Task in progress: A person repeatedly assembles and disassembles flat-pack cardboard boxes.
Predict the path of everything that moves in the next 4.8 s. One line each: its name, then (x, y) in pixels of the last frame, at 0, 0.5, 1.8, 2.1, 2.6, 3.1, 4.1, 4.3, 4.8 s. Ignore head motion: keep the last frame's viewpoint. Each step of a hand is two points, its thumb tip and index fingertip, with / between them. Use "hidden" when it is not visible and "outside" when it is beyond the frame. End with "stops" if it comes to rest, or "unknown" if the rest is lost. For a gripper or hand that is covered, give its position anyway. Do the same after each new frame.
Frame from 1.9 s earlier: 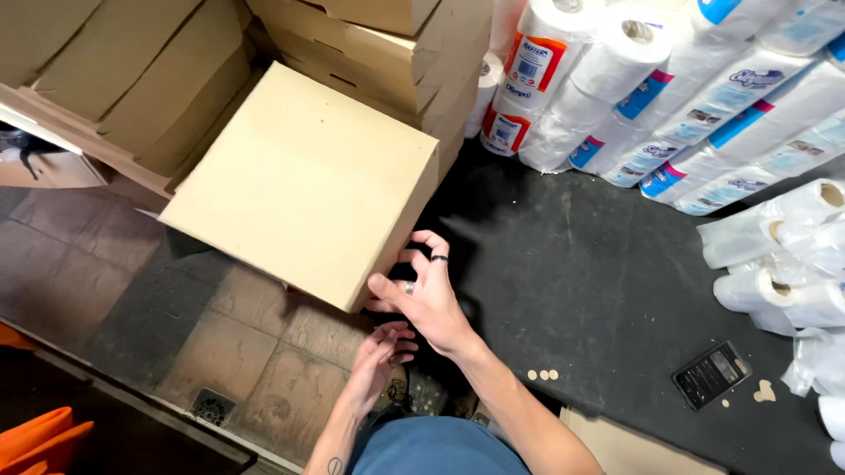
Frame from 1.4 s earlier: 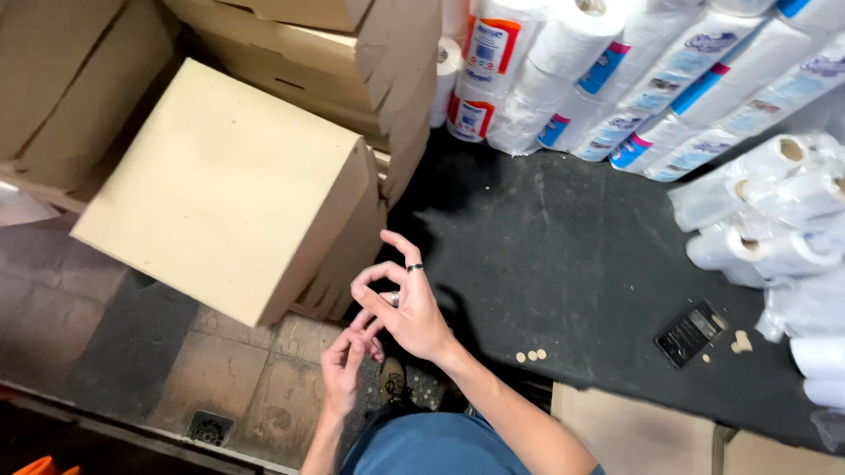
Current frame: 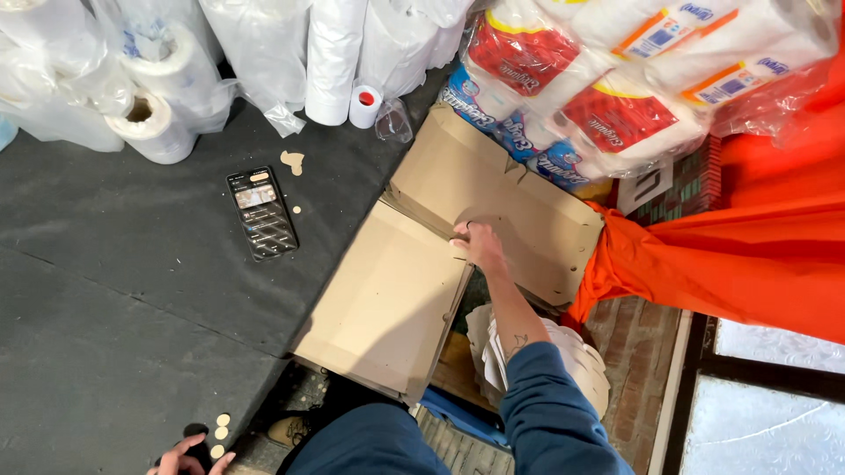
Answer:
brown cardboard pizza box: (433, 231) (441, 219) outside outside outside (19, 467) outside outside outside
left hand: (231, 450)/(200, 434) (236, 454)/(201, 436) outside outside outside outside/(121, 469) (109, 471)/(97, 454) outside/(100, 459) (116, 469)/(95, 451)
right hand: (454, 243)/(458, 234) (466, 222)/(464, 224) outside/(249, 443) outside outside (156, 455)/(170, 445) (152, 454)/(135, 452) (145, 461)/(125, 459) (152, 450)/(122, 444)

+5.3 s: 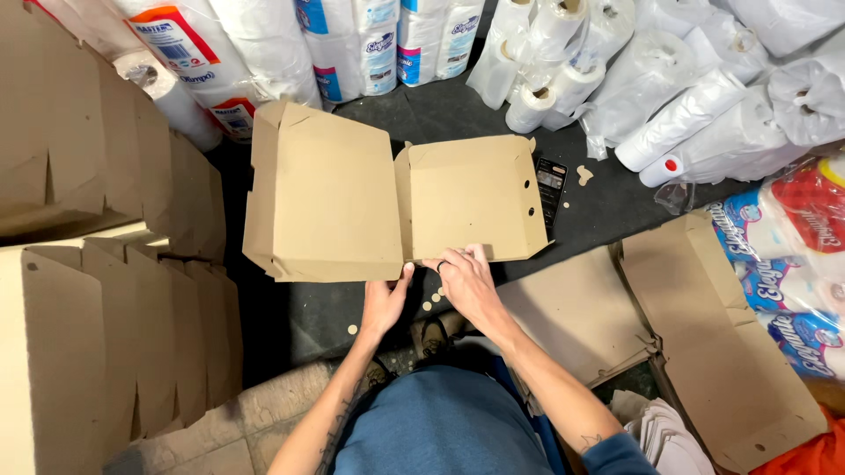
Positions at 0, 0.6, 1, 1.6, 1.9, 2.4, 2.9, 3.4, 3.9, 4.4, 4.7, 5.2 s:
brown cardboard pizza box: (396, 202) (420, 210) (415, 210) (405, 209) (405, 208) (402, 205) (407, 203) (396, 206) (400, 188) (350, 204) stops
left hand: (410, 265)/(403, 260) (368, 325)/(369, 304) (329, 322)/(336, 315) (331, 306)/(335, 299) (341, 293)/(341, 289) (334, 294)/(335, 284) (333, 308)/(326, 296) (410, 331)/(401, 324) (376, 300)/(377, 294) (405, 304)/(399, 306) (429, 303)/(426, 302) (431, 288)/(435, 285)
right hand: (438, 267)/(428, 268) (463, 263)/(458, 265) (388, 314)/(386, 298) (353, 287)/(361, 292) (353, 285)/(356, 287) (350, 287)/(350, 284) (371, 304)/(367, 307) (448, 302)/(444, 301) (488, 264)/(483, 232) (440, 317)/(442, 289) (442, 322)/(443, 302) (457, 288)/(457, 286)

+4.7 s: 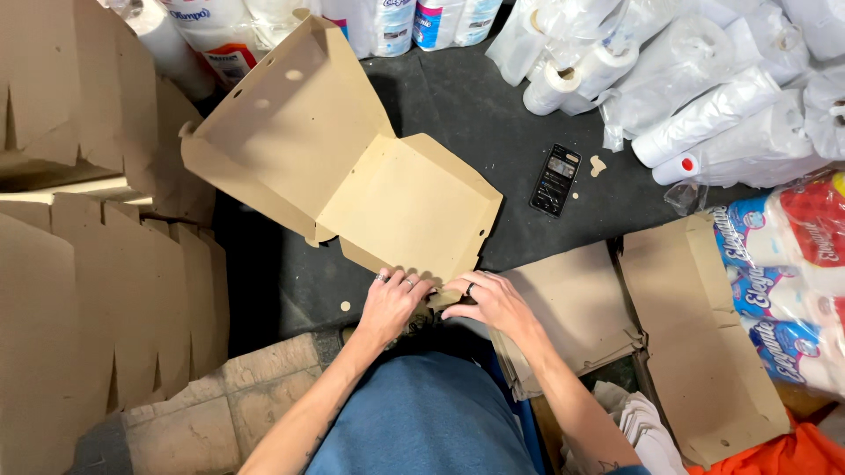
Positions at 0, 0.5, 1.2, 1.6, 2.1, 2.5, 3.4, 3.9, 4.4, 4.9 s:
brown cardboard pizza box: (354, 178) (354, 174) (351, 175) (355, 177) (381, 188) (384, 184) (379, 181) (385, 168) (379, 155) (379, 153)
left hand: (430, 287)/(427, 286) (432, 271)/(437, 268) (434, 264)/(432, 265) (413, 276)/(415, 255) (366, 262)/(367, 259) (367, 259)/(372, 259) (360, 271)/(364, 256) (323, 296)/(330, 291) (412, 270)/(410, 267) (413, 267)/(412, 262)
right hand: (442, 308)/(445, 288) (460, 274)/(461, 273) (445, 273)/(448, 274) (463, 269)/(467, 270) (436, 276)/(434, 261) (405, 255)/(406, 251) (392, 256)/(399, 261) (430, 234)/(432, 212) (435, 288)/(443, 281) (429, 271)/(437, 274)

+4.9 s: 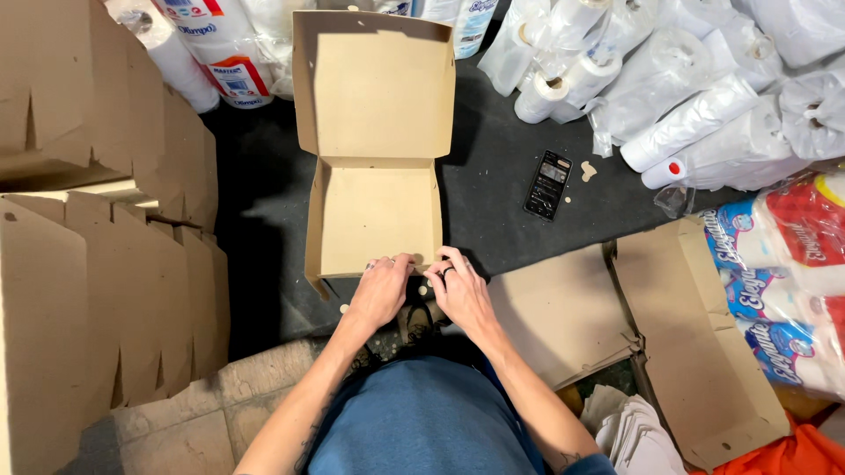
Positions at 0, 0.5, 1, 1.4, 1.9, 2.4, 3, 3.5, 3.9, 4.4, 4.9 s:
brown cardboard pizza box: (378, 161) (376, 159) (374, 160) (378, 161) (376, 159) (374, 159) (381, 159) (378, 219) stops
left hand: (411, 270)/(410, 266) (323, 304)/(322, 282) (311, 278)/(309, 277) (322, 277)/(323, 278) (322, 276)/(320, 274) (322, 273)/(320, 267) (324, 277)/(314, 268) (277, 251)/(315, 262) (335, 247)/(316, 257) (344, 256)/(318, 256) (353, 287)/(307, 250)
right hand: (426, 274)/(435, 276) (424, 279)/(431, 280) (354, 280)/(352, 277) (353, 279)/(350, 276) (360, 282)/(353, 268) (440, 168)/(468, 155) (452, 164)/(456, 163) (458, 239)/(456, 243) (429, 247)/(445, 247) (424, 244)/(442, 247) (423, 254)/(429, 248)

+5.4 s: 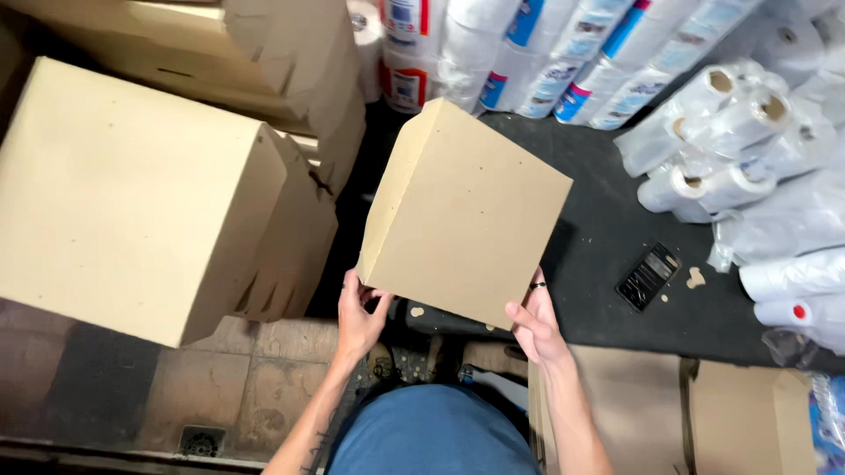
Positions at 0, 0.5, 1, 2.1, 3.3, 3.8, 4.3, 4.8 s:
brown cardboard pizza box: (465, 214) (215, 198) (105, 174) (171, 191) stops
brown cardboard pizza box blank: (693, 416) (693, 416) (693, 416) (693, 416) (712, 430) (723, 437) outside outside
left hand: (390, 294)/(372, 261) (202, 354)/(81, 416) (210, 309)/(70, 310) (271, 316)/(185, 388) unknown
right hand: (504, 305)/(520, 255) (314, 338)/(374, 207) (201, 301)/(170, 202) (459, 306)/(450, 280) (707, 433)/(717, 425) (732, 458)/(729, 459) outside outside

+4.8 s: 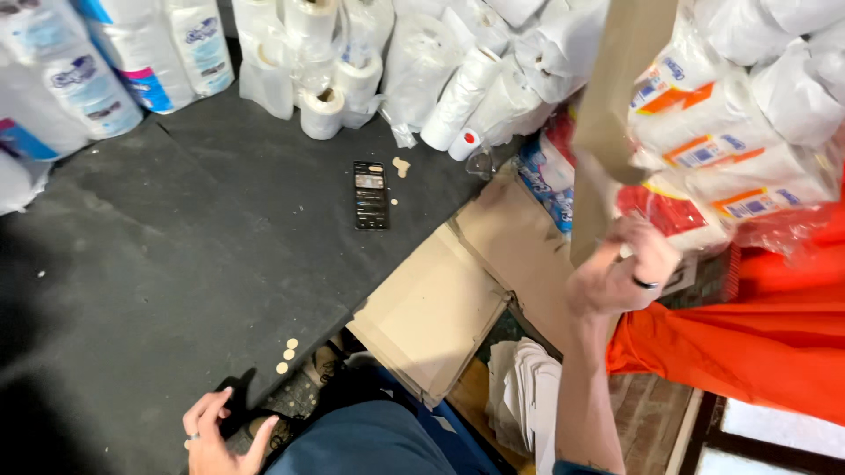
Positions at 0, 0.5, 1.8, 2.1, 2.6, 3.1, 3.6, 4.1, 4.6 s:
brown cardboard pizza box blank: (610, 145) outside (117, 350) (116, 336) (110, 333) (129, 312) (122, 340) (99, 360) (87, 367)
left hand: (275, 421)/(227, 390) (244, 463)/(177, 445) (209, 345)/(191, 339) (200, 348)/(186, 341) (218, 338)/(186, 330) (227, 348)/(225, 345) (163, 463)/(142, 445) (124, 469)/(134, 455) (154, 413)/(142, 419)
right hand: (630, 223)/(618, 232) (124, 373)/(67, 413) (251, 335)/(249, 336) (247, 332)/(247, 334) (237, 338)/(229, 333) (256, 317)/(258, 322) (269, 334)/(240, 329) (177, 391)/(178, 393) (170, 400)/(159, 399)

